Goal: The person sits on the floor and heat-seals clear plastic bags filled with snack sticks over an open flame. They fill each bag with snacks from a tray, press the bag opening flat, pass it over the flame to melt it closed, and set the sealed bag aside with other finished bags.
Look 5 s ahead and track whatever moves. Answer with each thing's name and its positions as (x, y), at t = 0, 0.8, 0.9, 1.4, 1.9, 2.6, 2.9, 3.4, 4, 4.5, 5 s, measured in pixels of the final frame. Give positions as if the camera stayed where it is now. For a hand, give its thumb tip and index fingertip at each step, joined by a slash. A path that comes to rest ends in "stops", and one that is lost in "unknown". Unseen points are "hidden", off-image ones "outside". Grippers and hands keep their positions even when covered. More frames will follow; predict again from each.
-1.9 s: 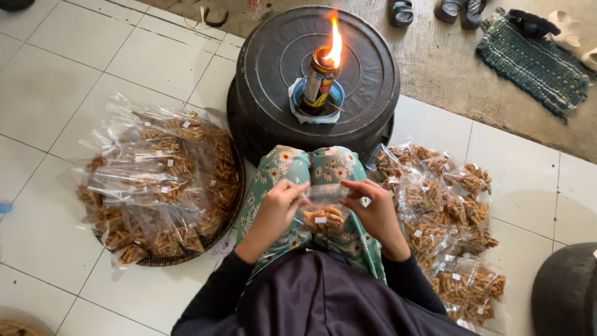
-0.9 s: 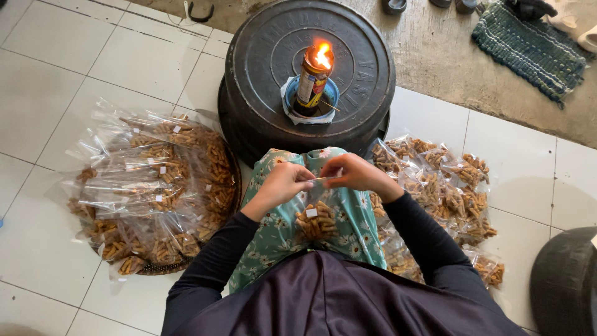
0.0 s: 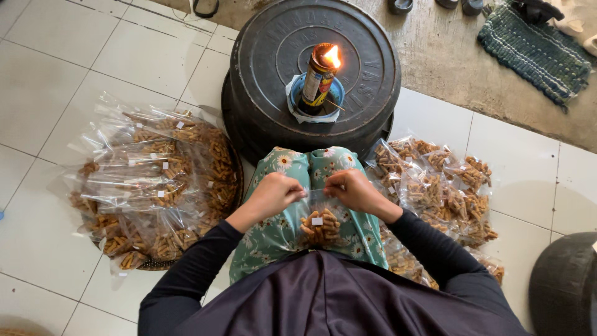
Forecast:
clear plastic bag of snack sticks: (319, 221) (313, 224) (312, 224) (317, 215) (329, 176) (336, 127) (335, 121) (335, 119) (334, 116) stops
left hand: (304, 195)/(301, 193) (307, 200)/(308, 204) (306, 201)/(308, 206) (318, 183)/(320, 184) (329, 153)/(328, 153) (319, 104)/(324, 111) (319, 96)/(324, 104) (319, 94)/(324, 102) (318, 92)/(323, 98) (318, 87)/(320, 91) (316, 91)/(318, 96)
right hand: (325, 192)/(326, 189) (321, 197)/(327, 194) (323, 198)/(329, 196) (328, 178)/(325, 181) (341, 151)/(335, 149) (343, 94)/(338, 98) (341, 88)/(336, 90) (340, 85)/(337, 88) (343, 83)/(339, 86) stops

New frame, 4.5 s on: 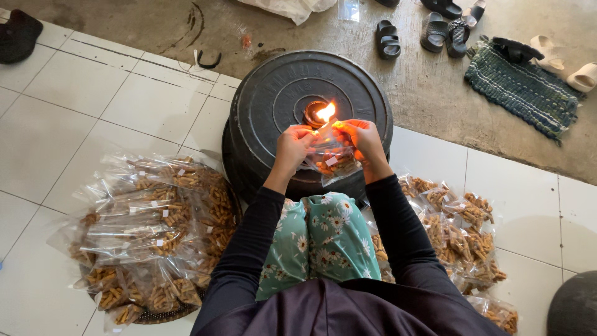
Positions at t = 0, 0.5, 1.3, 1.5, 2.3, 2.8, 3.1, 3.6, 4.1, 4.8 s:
clear plastic bag of snack sticks: (333, 156) (332, 155) (331, 154) (332, 153) (337, 148) (340, 145) (341, 144) (341, 144) (344, 143) (349, 142)
right hand: (340, 125)/(336, 127) (339, 125)/(335, 128) (338, 123)/(334, 126) (339, 122)/(335, 125) (343, 118)/(340, 121) (346, 115)/(344, 118) (347, 113)/(344, 117) (347, 112)/(344, 115) (353, 111)/(350, 115) (360, 110)/(358, 114)

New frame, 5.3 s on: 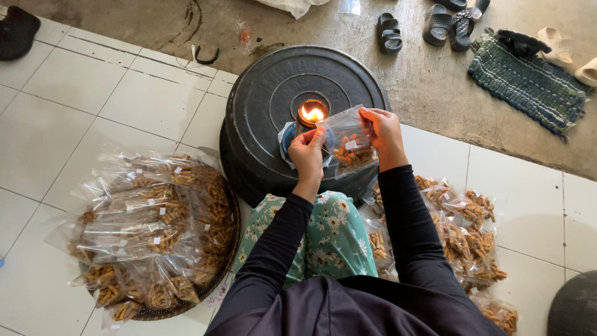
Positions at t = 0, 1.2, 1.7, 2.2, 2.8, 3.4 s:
clear plastic bag of snack sticks: (350, 140) (356, 139) (354, 139) (349, 140) (342, 141) (333, 144)
left hand: (322, 130)/(321, 131) (329, 129)/(328, 130) (326, 131)/(325, 131) (319, 132)/(319, 132) (311, 136)/(311, 136) (300, 141)/(301, 140)
right hand: (362, 107)/(360, 111) (372, 106)/(369, 107) (369, 106)/(366, 108) (362, 106)/(360, 110) (354, 107)/(352, 111) (344, 112)/(341, 113)

